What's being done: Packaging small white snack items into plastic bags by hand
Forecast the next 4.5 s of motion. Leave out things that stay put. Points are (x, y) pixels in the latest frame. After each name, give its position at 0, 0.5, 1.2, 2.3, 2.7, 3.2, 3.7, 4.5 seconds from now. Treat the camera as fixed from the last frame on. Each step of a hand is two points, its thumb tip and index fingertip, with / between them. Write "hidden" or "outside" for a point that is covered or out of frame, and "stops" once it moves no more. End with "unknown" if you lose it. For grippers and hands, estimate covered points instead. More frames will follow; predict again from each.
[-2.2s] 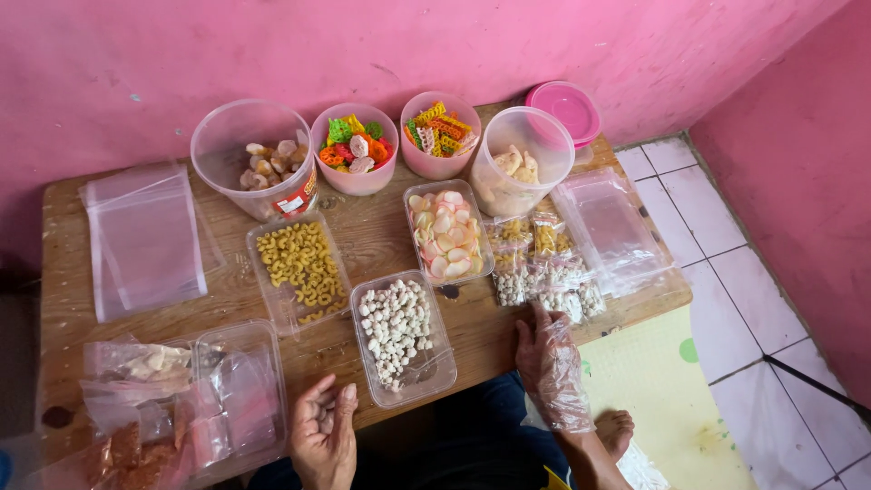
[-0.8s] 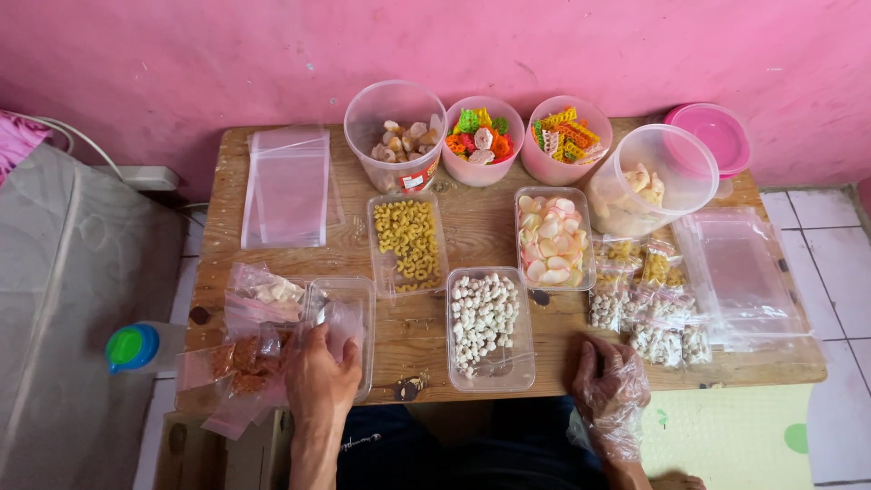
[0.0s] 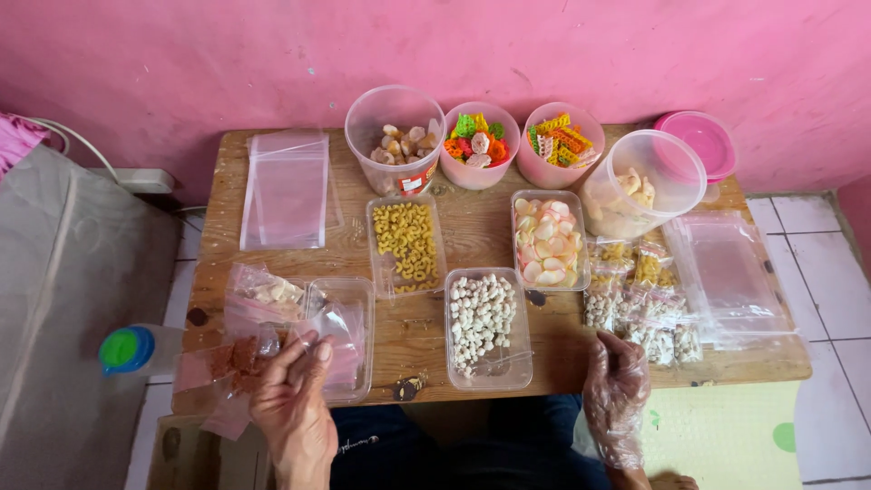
small clear plastic zip bag: (316, 336) (435, 377) (449, 383) (477, 391) (478, 398) (474, 399) (470, 392) (466, 406)
left hand: (330, 353)/(308, 336) (445, 380)/(432, 376) (462, 386)/(445, 372) (490, 412)/(454, 362) (473, 407)/(449, 365) (467, 407)/(452, 378) (484, 415)/(464, 380) (464, 413)/(452, 389)
right hand: (599, 344)/(600, 335) (481, 395)/(478, 393) (483, 391)/(487, 406) (493, 394)/(494, 407) (487, 393)/(488, 410) (490, 394)/(490, 413) (488, 409)/(483, 411) (474, 414)/(483, 418)

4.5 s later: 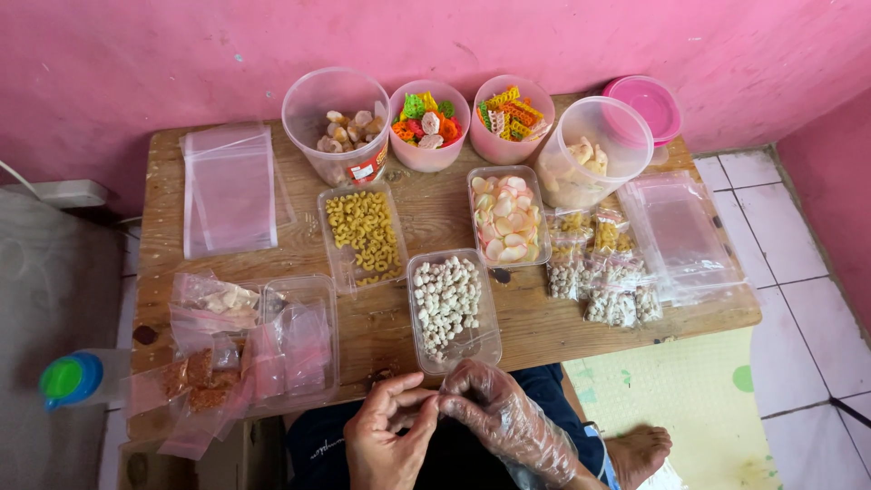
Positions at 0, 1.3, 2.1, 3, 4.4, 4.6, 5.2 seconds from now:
small clear plastic zip bag: (435, 392) (437, 373) (421, 401) (426, 395) (529, 322) (527, 321) (534, 313)
left hand: (435, 400)/(421, 377) (466, 410)/(417, 388) (431, 406)/(403, 365) (440, 407)/(416, 358) (348, 447)/(325, 423) (337, 456)/(313, 434) (414, 468)/(389, 428)
right hand: (443, 400)/(452, 403) (448, 376)/(445, 375) (437, 403)/(442, 414) (447, 403)/(452, 400) (548, 329)/(551, 335) (542, 325)/(545, 328) (552, 322)/(550, 325)

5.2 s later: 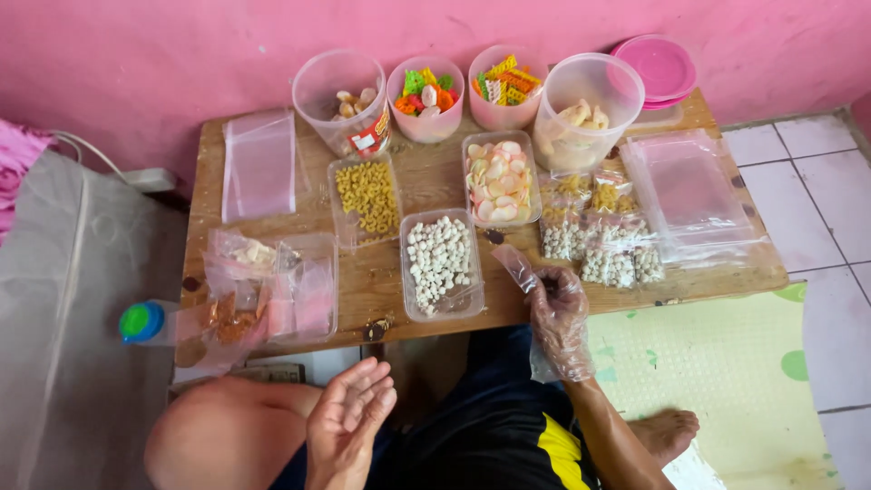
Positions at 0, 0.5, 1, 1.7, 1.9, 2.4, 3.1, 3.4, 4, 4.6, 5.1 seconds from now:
small clear plastic zip bag: (516, 267) (462, 317) (493, 267) (487, 262) (486, 260) (488, 261) (486, 258) (486, 258) (486, 259) (498, 248) (521, 229)
clear rectangular tray of small white snacks: (441, 264) (441, 264) (441, 264) (441, 264) (441, 264) (441, 264) (441, 264) (441, 264) (441, 264) (455, 284) (442, 259)
left hand: (389, 397)/(372, 363) (466, 346)/(463, 307) (433, 376)/(446, 355) (419, 385)/(435, 370) (421, 388)/(437, 373) (414, 412)/(439, 397) (418, 401)/(435, 391) (440, 431)/(440, 389) (418, 303)/(382, 275) (422, 315)/(413, 294) (425, 313)/(386, 282)
right hand: (533, 276)/(531, 279) (481, 313)/(492, 317) (508, 277)/(509, 273) (499, 267)/(499, 266) (502, 266)/(500, 265) (503, 266)/(503, 264) (500, 262)/(499, 262) (500, 260)/(502, 262) (499, 266)/(501, 263) (506, 251)/(506, 246) (527, 233)/(529, 236)

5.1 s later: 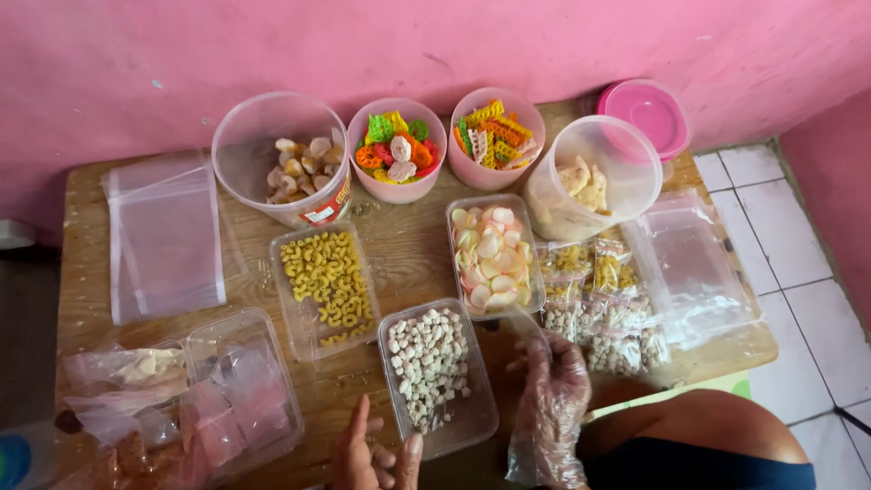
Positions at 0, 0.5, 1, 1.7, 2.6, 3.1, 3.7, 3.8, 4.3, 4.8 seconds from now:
small clear plastic zip bag: (525, 329) (503, 386) (486, 416) (425, 354) (388, 351) (389, 349) (386, 349) (388, 347) (418, 363) (420, 368)
left hand: (413, 437)/(360, 397) (447, 427)/(440, 384) (475, 422)/(464, 388) (447, 345)/(427, 320) (380, 338)/(365, 327) (386, 340)/(368, 326) (377, 337)/(362, 323) (377, 337)/(363, 323) (410, 348)/(392, 328) (396, 339)/(426, 345)
right hand: (534, 335)/(535, 338) (527, 399)/(540, 390) (482, 411)/(506, 408) (452, 352)/(463, 335) (499, 407)/(473, 392) (475, 377)/(481, 390) (475, 369)/(470, 371) (481, 366)/(473, 366) (481, 359)/(480, 359) (469, 382)/(463, 375)

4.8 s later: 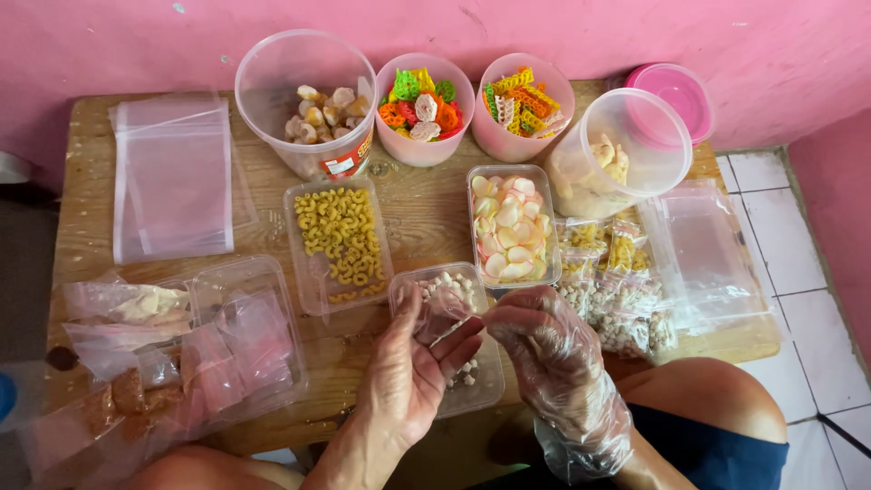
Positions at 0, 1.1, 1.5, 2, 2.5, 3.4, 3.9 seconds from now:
small clear plastic zip bag: (441, 317) (455, 339) (426, 316) (418, 309) (406, 311) (433, 327) (408, 306)
pinch of small white snack pieces: hidden hidden hidden hidden hidden (427, 334) (402, 311)
left hand: (415, 291)/(443, 302) (450, 320)/(447, 316) (422, 302)/(418, 298) (411, 296)/(402, 296) (403, 292)/(393, 291) (427, 306)/(427, 303) (398, 289)/(398, 291)
right hand: (496, 327)/(490, 320) (486, 327)/(479, 327) (556, 286)/(548, 286) (480, 319)/(483, 315) (482, 318)/(486, 308) (505, 312)/(504, 308) (498, 305)/(498, 300)

